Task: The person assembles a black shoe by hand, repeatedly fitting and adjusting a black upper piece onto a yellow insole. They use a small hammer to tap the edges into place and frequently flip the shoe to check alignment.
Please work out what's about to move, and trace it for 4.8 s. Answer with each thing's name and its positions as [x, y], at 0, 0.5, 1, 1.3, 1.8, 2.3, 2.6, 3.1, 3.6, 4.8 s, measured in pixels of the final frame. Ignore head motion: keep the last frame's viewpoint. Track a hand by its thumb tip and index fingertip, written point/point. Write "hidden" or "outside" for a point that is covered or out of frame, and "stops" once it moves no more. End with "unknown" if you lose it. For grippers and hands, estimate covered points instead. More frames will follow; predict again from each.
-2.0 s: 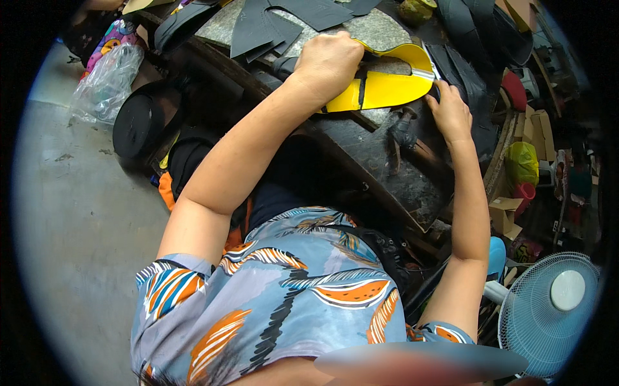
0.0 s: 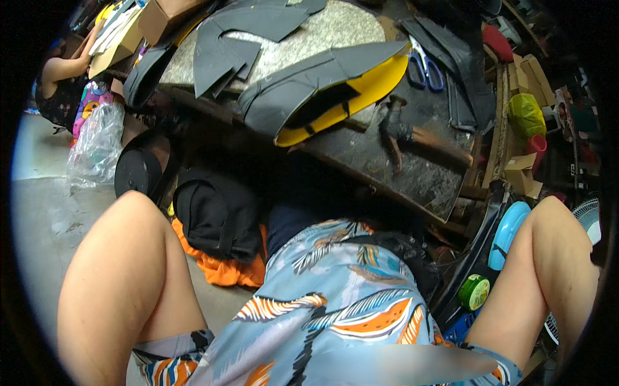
black shoe upper with yellow lining: [319, 92] [319, 92] [319, 92] [337, 96] [343, 73] [347, 75] [345, 78] [336, 77] [334, 76] [330, 84]
right hand: [481, 294]/[504, 245] [485, 307]/[518, 261] unknown

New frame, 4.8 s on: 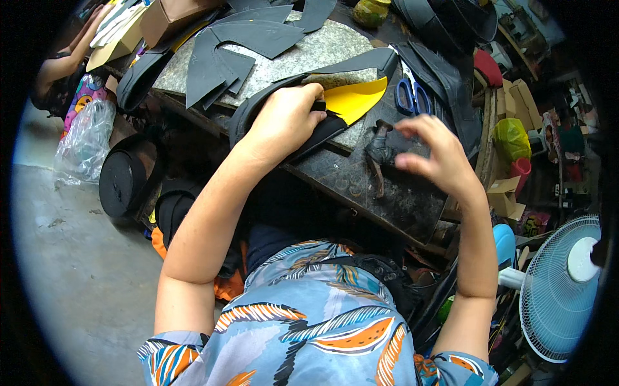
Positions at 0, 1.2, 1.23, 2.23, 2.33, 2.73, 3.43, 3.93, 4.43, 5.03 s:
black shoe upper with yellow lining: [319, 106] [320, 103] [319, 104] [327, 88] [328, 88] [335, 101] [324, 132] [318, 138] [307, 128] [310, 127]
small hammer with wooden handle: [389, 156] [424, 109] [420, 109] [362, 116] [365, 115] [456, 58] [373, 119] [373, 125] [363, 121] [359, 122]
left hand: [322, 115]/[318, 98] [324, 114]/[320, 95] [325, 114]/[320, 95] [319, 147]/[327, 138] [322, 143]/[328, 134] [324, 160]/[323, 141] [309, 128]/[285, 138] [295, 146]/[264, 116] [288, 102]/[271, 53] [327, 156]/[298, 114]
right hand: [400, 159]/[399, 131] [411, 142]/[409, 120] [406, 141]/[405, 120] [380, 133]/[381, 113] [382, 133]/[381, 116] [462, 90]/[451, 74] [392, 139]/[387, 120] [386, 145]/[388, 123] [376, 141]/[378, 117] [373, 142]/[375, 119]

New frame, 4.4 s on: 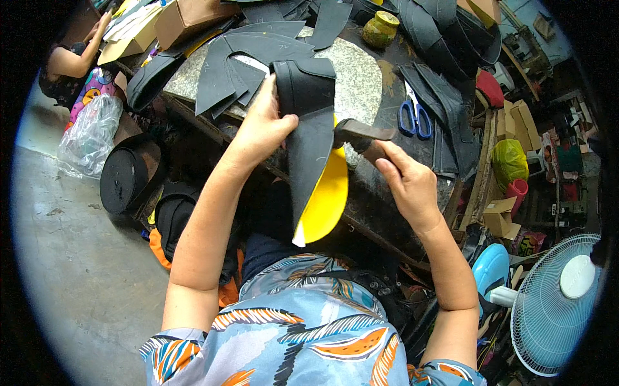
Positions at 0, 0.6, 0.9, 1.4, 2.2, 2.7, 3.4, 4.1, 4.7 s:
black shoe upper with yellow lining: [312, 145] [316, 144] [317, 142] [313, 129] [305, 137] [313, 135] [313, 133] [313, 132] [307, 131]
small hammer with wooden handle: [366, 142] [363, 143] [363, 142] [362, 140] [362, 140] [393, 126] [391, 134] [369, 136] [396, 159]
left hand: [295, 118]/[281, 68] [329, 173]/[304, 131] [336, 189]/[308, 125] [320, 192]/[314, 171] [279, 152]/[292, 132] [299, 135]/[297, 131] [300, 134]/[298, 132] [301, 135]/[298, 132] [279, 142]/[288, 128]
right hand: [377, 161]/[380, 138] [373, 162]/[377, 140] [373, 160]/[376, 138] [375, 160]/[377, 137] [375, 161]/[378, 138] [386, 156]/[389, 134] [396, 161]/[396, 136] [385, 154]/[389, 131] [405, 182]/[411, 152]

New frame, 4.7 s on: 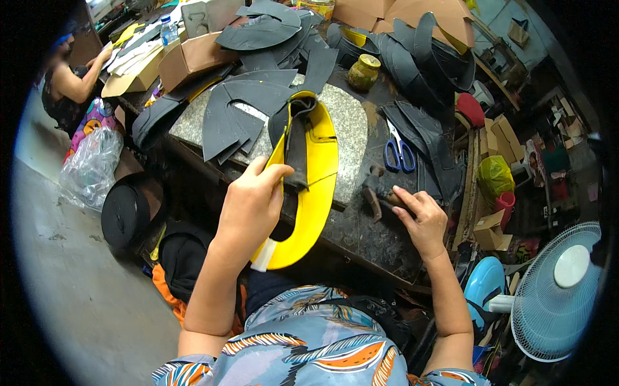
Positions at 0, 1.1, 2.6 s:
black shoe upper with yellow lining: [305, 176] [337, 177] [299, 120]
black shoe upper with yellow lining: [436, 54] [436, 54] [362, 141]
left hand: [281, 186]/[288, 174] [314, 149]/[304, 133] [314, 137]/[318, 134]
right hand: [393, 213]/[396, 186] [388, 233]/[393, 184] [424, 166]/[423, 156]

